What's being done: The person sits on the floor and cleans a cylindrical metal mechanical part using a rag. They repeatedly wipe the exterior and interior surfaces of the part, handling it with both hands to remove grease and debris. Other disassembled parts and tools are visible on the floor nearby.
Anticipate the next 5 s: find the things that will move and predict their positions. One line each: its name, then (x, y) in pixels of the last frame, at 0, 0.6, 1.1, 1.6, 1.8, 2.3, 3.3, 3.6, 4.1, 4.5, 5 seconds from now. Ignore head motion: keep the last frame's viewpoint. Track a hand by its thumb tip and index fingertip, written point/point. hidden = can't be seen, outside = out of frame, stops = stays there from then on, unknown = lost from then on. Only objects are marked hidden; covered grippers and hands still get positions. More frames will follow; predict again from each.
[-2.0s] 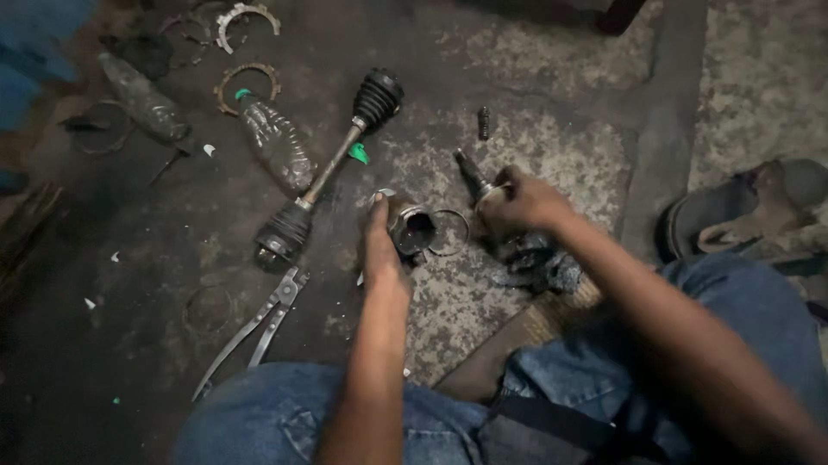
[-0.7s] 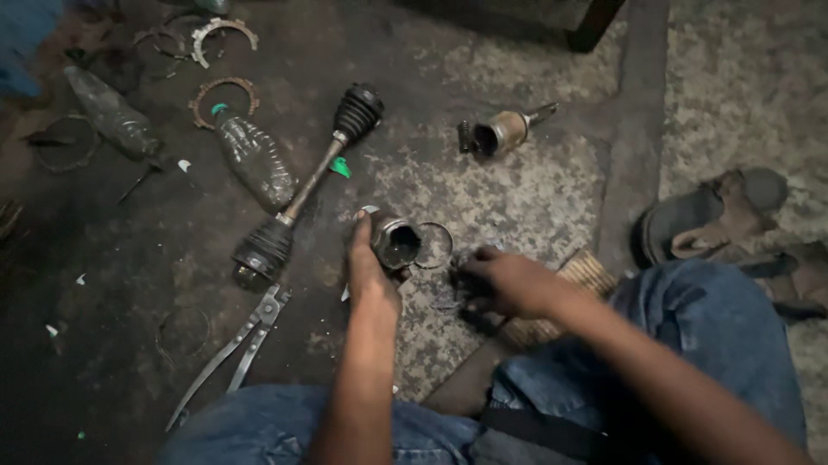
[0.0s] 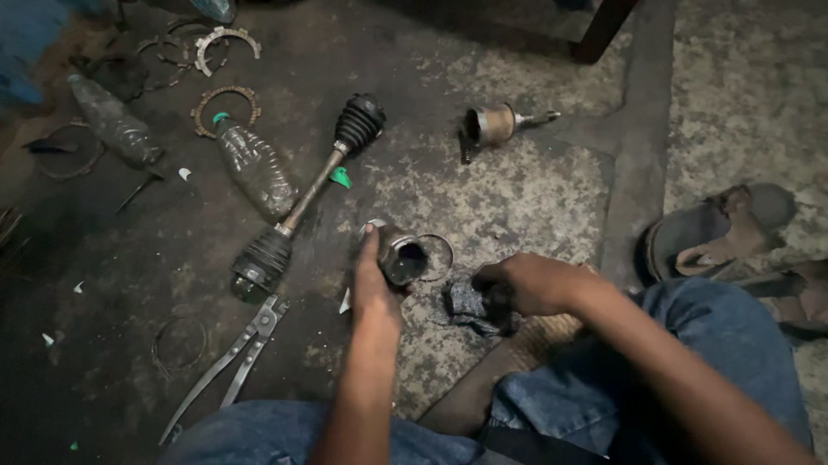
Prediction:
cylindrical metal joint housing: (400, 254) (397, 219) (422, 226) (417, 225) (410, 232) (402, 247) (372, 238) (375, 239) (377, 241) stops
greasy grey rag: (476, 304) (481, 295) (481, 295) (481, 295) (481, 295) (481, 295) (479, 285) (474, 283) (483, 278) (490, 274) (473, 271)
left hand: (371, 228)/(384, 233) (367, 216)/(383, 208) (405, 221)/(421, 215) (400, 231)/(411, 214) (391, 228)/(402, 216) (384, 227)/(393, 219) (354, 215)/(360, 206) (355, 216)/(363, 209) (356, 215)/(365, 214) (361, 216)/(366, 213) (365, 219)/(371, 212)
right hand: (494, 299)/(476, 283) (495, 253)/(457, 217) (485, 240)/(449, 233) (469, 267)/(441, 219) (463, 272)/(432, 231) (451, 314)/(425, 275) (513, 294)/(498, 286) (510, 313)/(500, 295) (520, 307)/(506, 272) (525, 285)/(542, 237) (518, 291)/(487, 267)

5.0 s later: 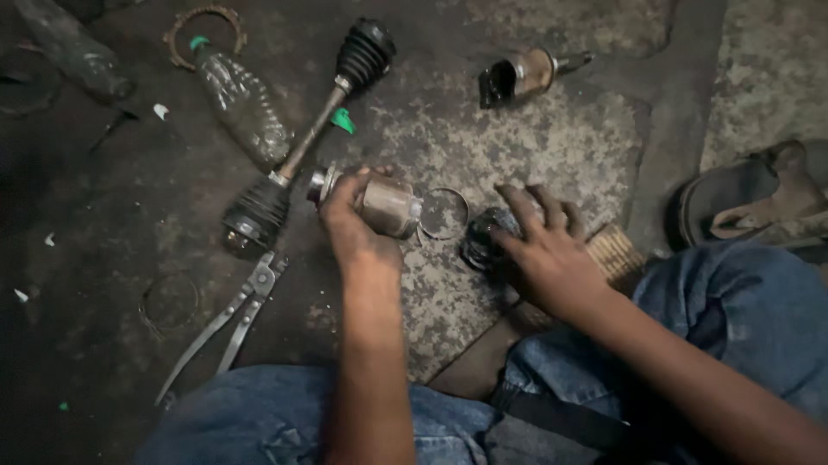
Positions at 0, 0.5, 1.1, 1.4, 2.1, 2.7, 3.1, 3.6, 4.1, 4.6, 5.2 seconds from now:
greasy grey rag: (489, 240) (512, 238) (513, 229) (520, 226) (521, 225) (530, 220) (534, 227) (539, 234) (527, 240) (541, 228) (536, 231)
right hand: (529, 257)/(497, 231) (534, 249)/(521, 218) (559, 276)/(532, 250) (574, 262)/(557, 240) (544, 210)/(530, 190) (554, 226)/(543, 185) (600, 242)/(573, 227) (569, 233)/(583, 219) (553, 231)/(534, 211) (557, 232)/(555, 177) (582, 242)/(549, 187)

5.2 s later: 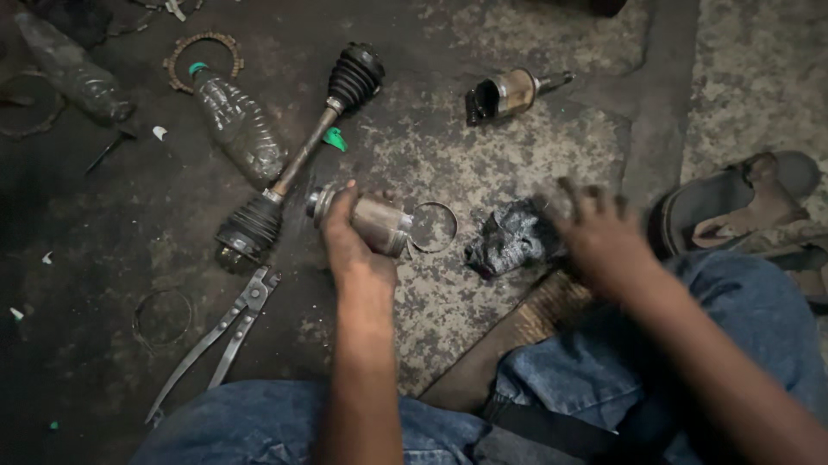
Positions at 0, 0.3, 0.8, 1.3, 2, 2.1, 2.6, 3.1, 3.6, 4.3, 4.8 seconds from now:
cylindrical metal joint housing: (371, 222) (370, 222) (367, 222) (369, 224) (368, 223) (369, 220) (369, 218) (400, 219) (411, 224) stops
greasy grey rag: (515, 238) (501, 243) (504, 240) (508, 237) (500, 232) (499, 227) (562, 225) stops
left hand: (349, 186)/(359, 187) (350, 188)/(358, 188) (346, 188)/(359, 184) (348, 190)/(359, 191) (347, 187)/(355, 186) (348, 186)/(356, 184) (345, 185)/(351, 182) (334, 188)/(372, 181) (352, 185)/(396, 192) (359, 209)/(393, 191) (364, 203)/(396, 188)
right hand: (568, 252)/(534, 199) (530, 259)/(521, 232) (538, 248)/(522, 225) (518, 270)/(497, 246) (542, 239)/(525, 214) (542, 225)/(522, 201) (552, 261)/(533, 174) (480, 241)/(431, 226) (475, 258)/(438, 231) (444, 281)/(421, 235) (442, 299)/(420, 245)

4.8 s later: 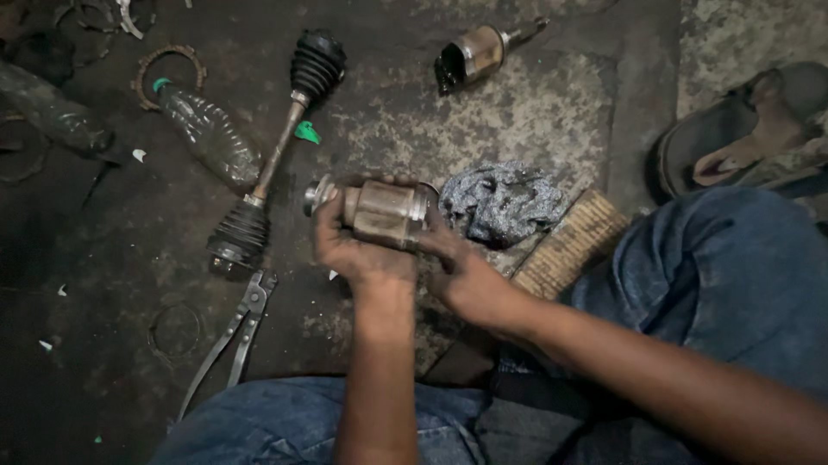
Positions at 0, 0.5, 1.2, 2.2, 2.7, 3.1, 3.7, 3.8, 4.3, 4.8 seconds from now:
cylindrical metal joint housing: (379, 213) (408, 196) (374, 226) (375, 222) (376, 220) (372, 219) (330, 219) (310, 222) (319, 222) (323, 229)
greasy grey rag: (502, 203) (502, 203) (502, 203) (502, 203) (502, 203) (502, 203) (502, 203) (498, 201) (478, 206) (477, 211)
left hand: (331, 197)/(363, 177) (386, 193)/(399, 163) (302, 210)/(345, 194) (302, 201)/(346, 187) (307, 194)/(343, 183) (298, 197)/(338, 185) (247, 203)/(278, 179) (230, 219)/(261, 183) (244, 206)/(271, 188) (244, 210)/(270, 193)
right hand: (432, 282)/(404, 230) (459, 297)/(450, 293) (449, 271)/(406, 231) (457, 234)/(422, 231) (453, 214)/(417, 212) (435, 267)/(405, 223) (482, 275)/(463, 249) (518, 236)/(488, 193) (532, 224)/(506, 191) (531, 225)/(516, 209)

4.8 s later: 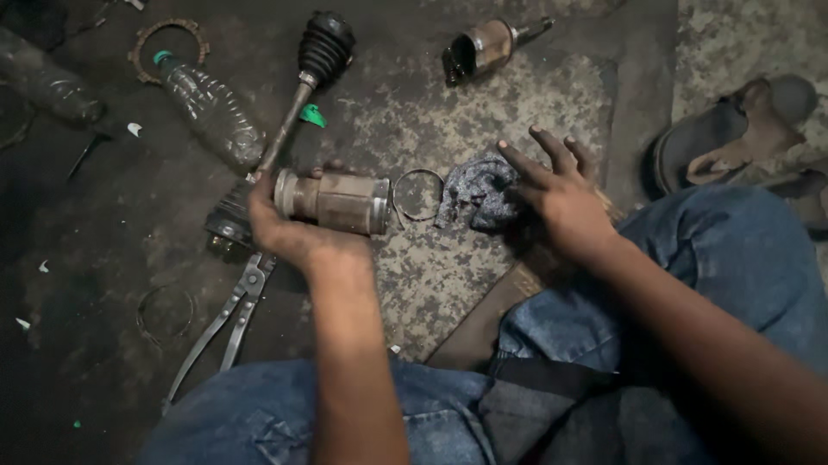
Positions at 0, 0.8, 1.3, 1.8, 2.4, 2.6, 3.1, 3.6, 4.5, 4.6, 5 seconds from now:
cylindrical metal joint housing: (335, 201) (367, 225) (384, 224) stops
greasy grey rag: (481, 192) (490, 196) (504, 188) (500, 161) (481, 158) (478, 147) (466, 130) (516, 141) (435, 140) (482, 138) (555, 156)
left hand: (256, 180)/(281, 165) (382, 215)/(344, 206) (475, 206)/(458, 193) (472, 167)/(477, 171) (463, 145)/(474, 152) (447, 140)/(446, 147) (417, 126)/(418, 127) (511, 136)/(506, 152) (440, 133)/(456, 135) (454, 135)/(468, 131) (561, 167)/(554, 164)
right hand: (529, 211)/(515, 195) (511, 207)/(516, 187) (508, 192)/(511, 172) (512, 178)/(501, 145) (481, 215)/(467, 160) (489, 219)/(483, 175) (522, 142)/(490, 154) (564, 124)/(522, 157) (527, 191)/(513, 120) (515, 177)/(547, 64) (513, 179)/(587, 31)

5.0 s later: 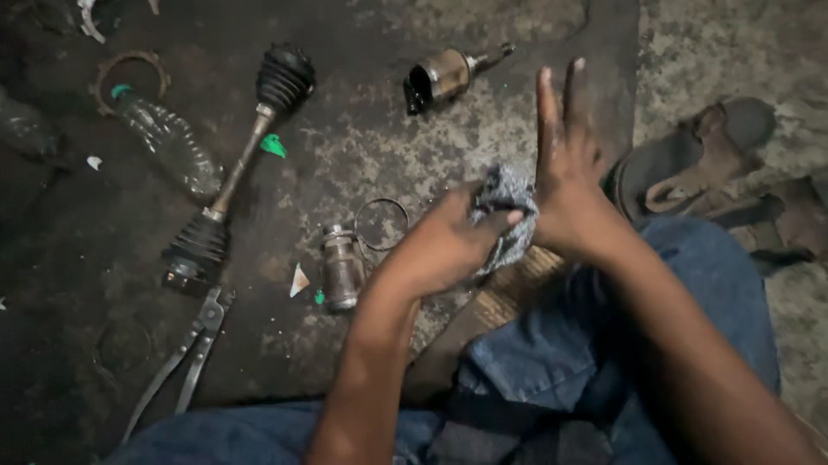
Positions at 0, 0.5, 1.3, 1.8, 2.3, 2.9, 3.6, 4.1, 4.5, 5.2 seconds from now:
cylindrical metal joint housing: (342, 266) (342, 266) (342, 266) (342, 266) (342, 266) (342, 266) (342, 266) (346, 258) (347, 238) (324, 228)
greasy grey rag: (506, 216) (510, 291) (504, 156) (477, 181) (444, 225) (467, 214) (476, 217) (476, 217) (476, 217) (469, 197)
left hand: (521, 217)/(518, 208) (478, 313)/(509, 272) (350, 163)/(390, 171) (310, 153)/(356, 151) (292, 189)/(333, 186) (258, 228)/(292, 221) (271, 222)/(283, 218) (380, 274)/(345, 268) (364, 224)/(351, 218) (347, 208)/(342, 214)
right hand: (476, 223)/(547, 77) (595, 260)/(553, 124) (520, 173)/(510, 138) (471, 201)/(461, 172) (459, 252)/(446, 242) (481, 186)/(474, 166) (531, 217)/(510, 170) (697, 118)/(549, 102) (505, 243)/(494, 217) (501, 222)/(492, 207)

